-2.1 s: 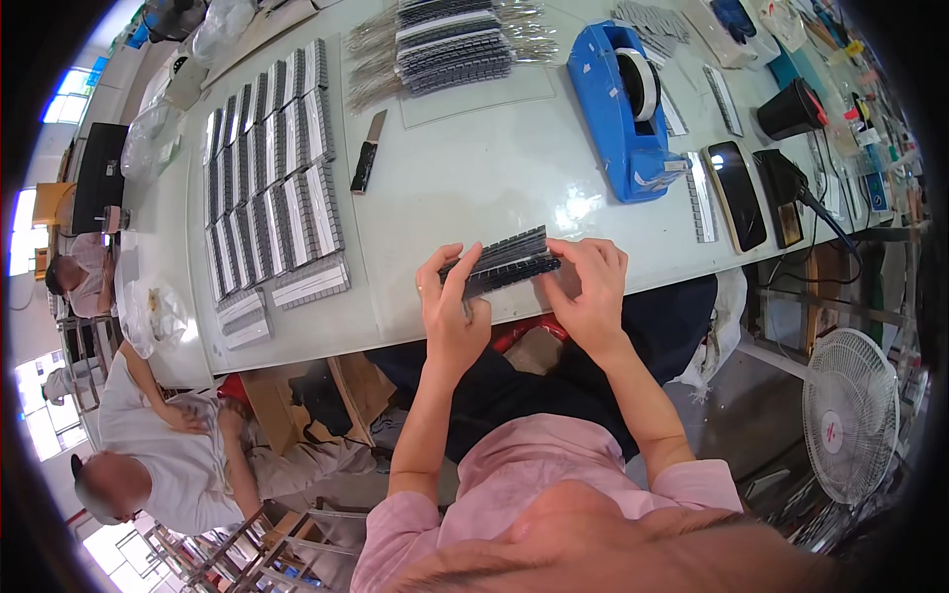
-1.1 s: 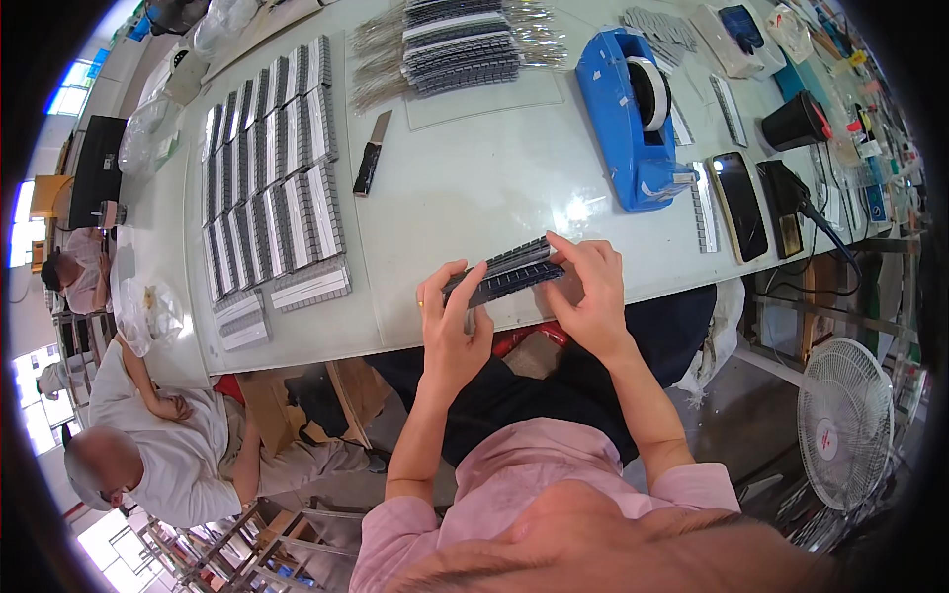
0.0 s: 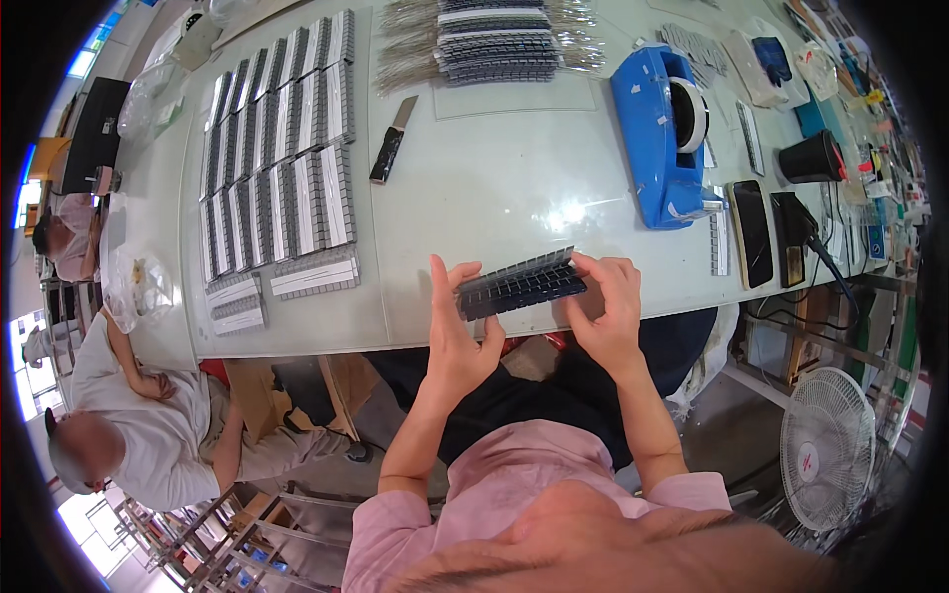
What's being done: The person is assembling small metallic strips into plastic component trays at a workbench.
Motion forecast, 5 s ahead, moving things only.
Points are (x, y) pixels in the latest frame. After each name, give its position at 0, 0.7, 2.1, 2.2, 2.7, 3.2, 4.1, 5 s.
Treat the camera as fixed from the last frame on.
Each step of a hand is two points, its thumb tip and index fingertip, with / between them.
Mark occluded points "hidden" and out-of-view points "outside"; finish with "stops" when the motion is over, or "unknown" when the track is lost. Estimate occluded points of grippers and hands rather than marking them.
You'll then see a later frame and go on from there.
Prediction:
stack of gray and white strips: (519, 285) (519, 291) (526, 284) (527, 283) (479, 307) (338, 324) (313, 331) (307, 328)
left hand: (486, 317)/(434, 253) (488, 305)/(413, 250) (481, 286)/(434, 225) (478, 285)/(433, 225) (439, 300)/(356, 250) (313, 324)/(260, 298) (341, 345)/(335, 344) (328, 336)/(316, 328)
right hand: (571, 297)/(574, 256) (566, 286)/(574, 249) (556, 266)/(564, 234) (557, 264)/(564, 237) (535, 276)/(535, 254) (387, 301)/(397, 251) (369, 302)/(387, 278) (366, 303)/(380, 293)

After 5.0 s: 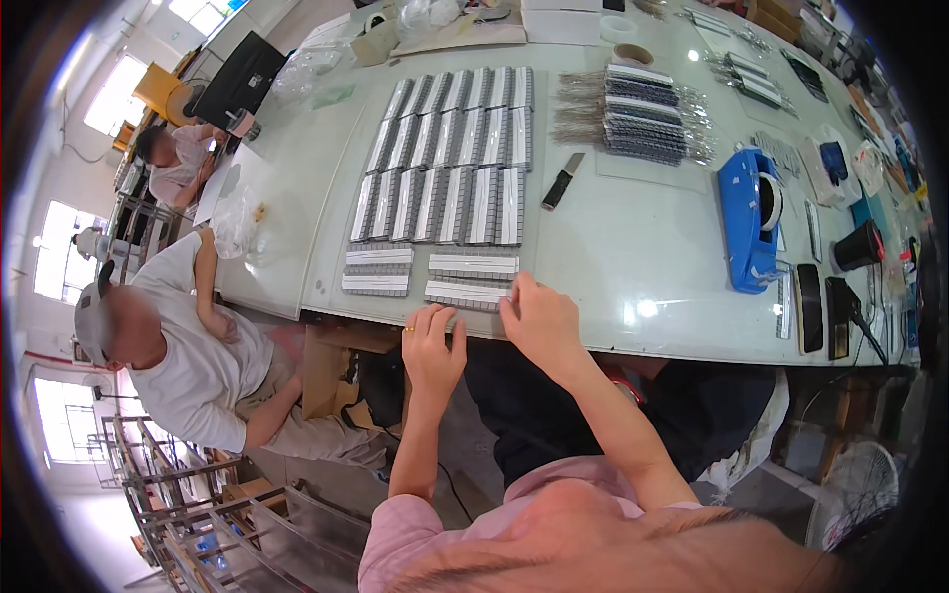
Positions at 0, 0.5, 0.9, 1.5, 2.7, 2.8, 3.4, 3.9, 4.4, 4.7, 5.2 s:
black-handled knife: (562, 181) (562, 181) (562, 181) (566, 167) (691, 189) (694, 179) (695, 153) (653, 174) (604, 199) (608, 213) (582, 147)
left hand: (460, 322)/(452, 311) (510, 338)/(506, 323) (634, 217)/(635, 205) (554, 187)/(548, 180) (655, 315)/(650, 319) (653, 316)/(647, 321) (657, 321)/(651, 326) (655, 304)/(662, 307) (602, 188)/(620, 206) (601, 197)/(613, 217) (580, 144)/(592, 155)
right hand: (509, 301)/(523, 297) (618, 316)/(631, 319) (683, 317)/(692, 318) (689, 316)/(698, 313) (685, 184)/(676, 192) (684, 179)/(675, 183) (689, 157)/(693, 159) (724, 197)/(731, 182) (644, 277)/(655, 237) (660, 271)/(665, 242) (648, 255)/(650, 233)

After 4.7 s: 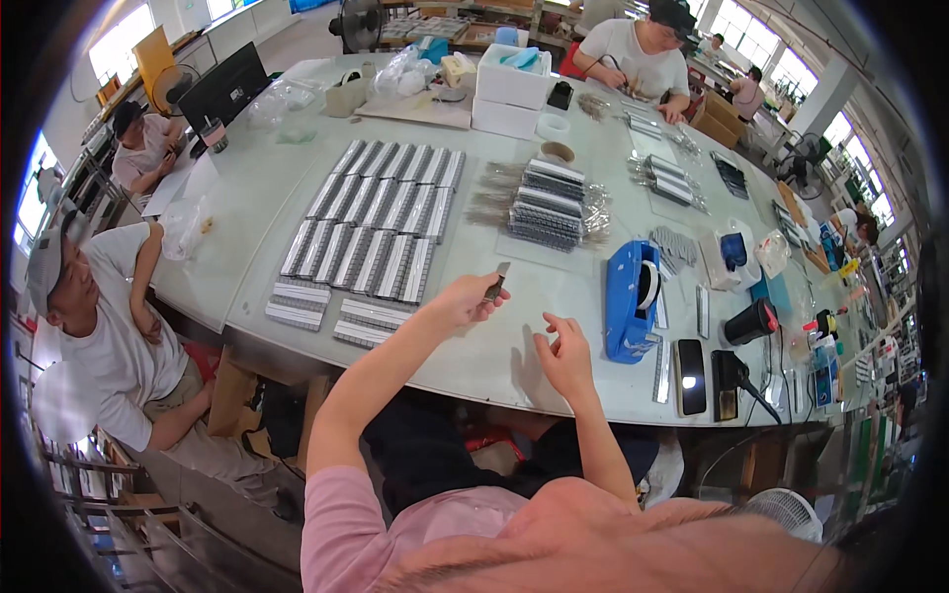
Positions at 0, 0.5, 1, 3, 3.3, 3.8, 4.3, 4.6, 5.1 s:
black-handled knife: (495, 285) (486, 226) (491, 213) hidden hidden (469, 253) (469, 253) hidden hidden
left hand: (493, 271)/(502, 290) (486, 224)/(495, 235) (491, 213)/(497, 240) (527, 205)/(529, 196) (520, 203)/(523, 194) (519, 185)/(534, 181) (513, 185)/(530, 183) (517, 194)/(512, 193) (515, 207)/(515, 197)
right hand: (535, 337)/(543, 313) (526, 323)/(531, 304) (524, 211)/(529, 210) (514, 179)/(517, 180) (515, 191)/(505, 183) (526, 193)/(534, 198) (518, 191)/(528, 191) (542, 183)/(553, 171) (606, 244)/(607, 247)

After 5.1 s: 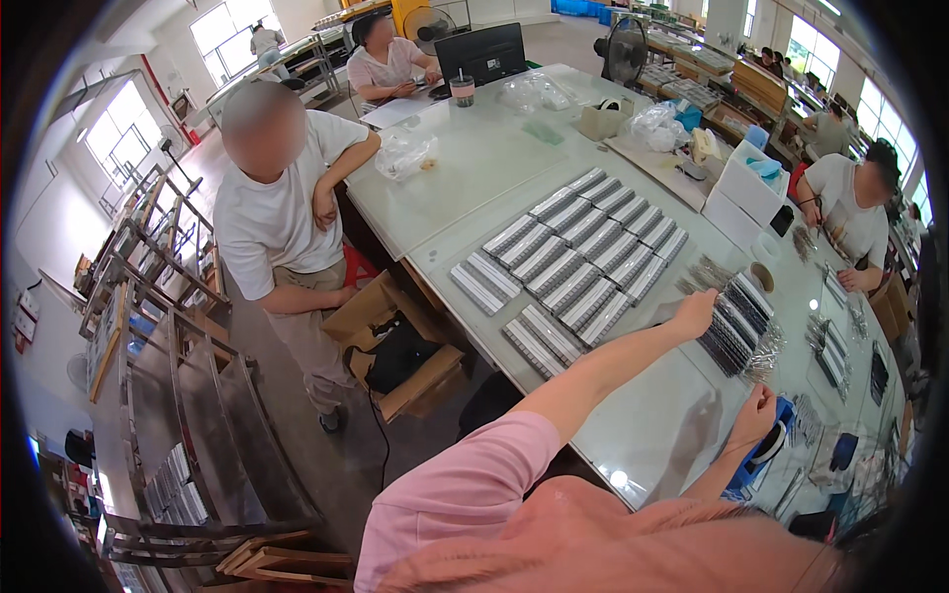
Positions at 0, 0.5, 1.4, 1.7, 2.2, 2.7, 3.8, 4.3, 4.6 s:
bundle of gray strips with wire leads: (728, 342) (737, 339) (720, 326) (729, 328) (726, 330) (729, 334) (713, 369) (705, 386) (702, 391)
left hand: (707, 307)/(711, 298) (709, 300)/(710, 295) (708, 292)/(701, 297) (711, 292)/(704, 298) (708, 291)/(702, 295) (700, 303)/(701, 298) (681, 326)/(689, 319) (675, 338)/(680, 333) (668, 344)/(676, 340)
right hand: (760, 385)/(759, 388) (746, 394)/(739, 398) (754, 360)/(763, 382) (766, 376)/(754, 385) (757, 342)/(749, 358) (753, 354)/(748, 361) (743, 381)/(741, 386) (736, 389)/(734, 393) (733, 396)/(733, 400)

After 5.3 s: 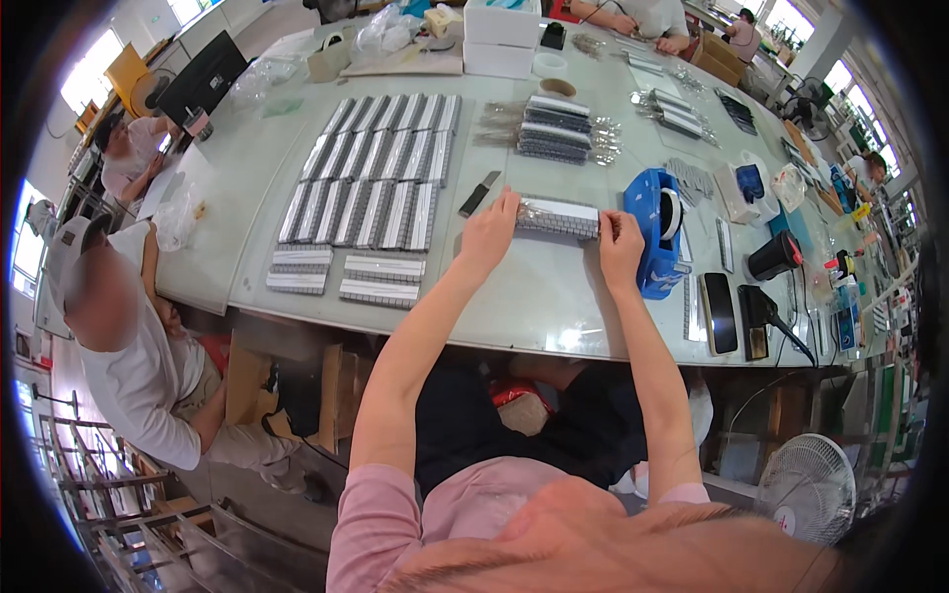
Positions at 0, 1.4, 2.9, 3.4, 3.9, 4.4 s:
single gray and white strip with wire leads: hidden hidden (544, 263) (548, 268) (559, 278) (546, 325)
left hand: (512, 210)/(509, 203) (507, 227)/(506, 193) (503, 255)/(484, 205) (502, 317)/(487, 274) (521, 357)/(529, 334) (561, 381)/(563, 350)
right hand: (606, 216)/(607, 216) (602, 244)/(609, 233) (567, 279)/(566, 256) (571, 279)/(570, 259) (583, 289)/(583, 272) (588, 334)/(591, 317)

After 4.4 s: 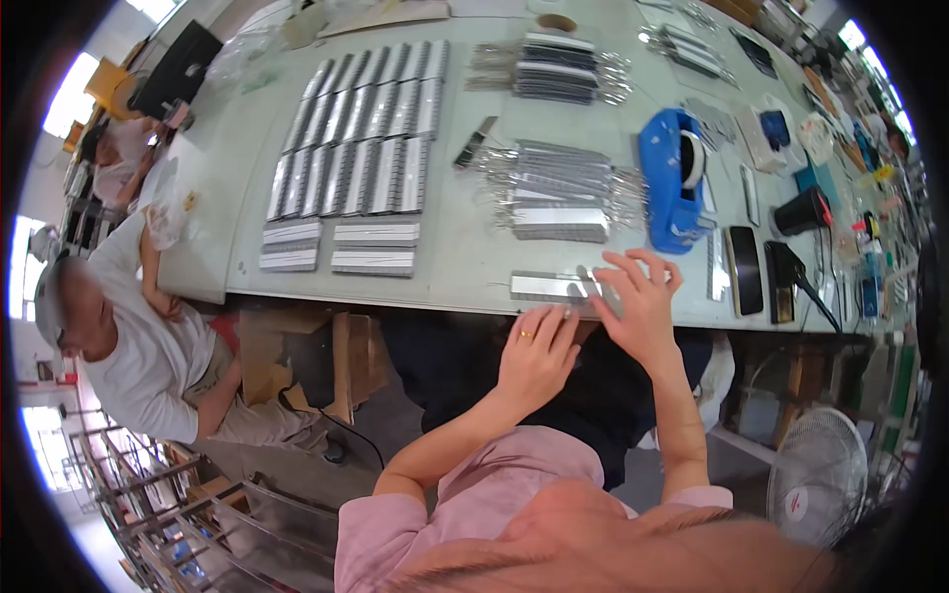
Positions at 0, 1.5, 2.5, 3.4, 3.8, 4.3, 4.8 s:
left hand: (573, 346)/(573, 313) (575, 337)/(569, 291) (566, 339)/(560, 299) (561, 336)/(561, 291) (569, 335)/(567, 289) unknown
right hand: (602, 295)/(604, 277) (609, 303)/(608, 289) (536, 277)/(545, 276) (575, 284)/(588, 285) (588, 281)/(598, 278) (707, 223)/(708, 218) (700, 235)/(705, 238)

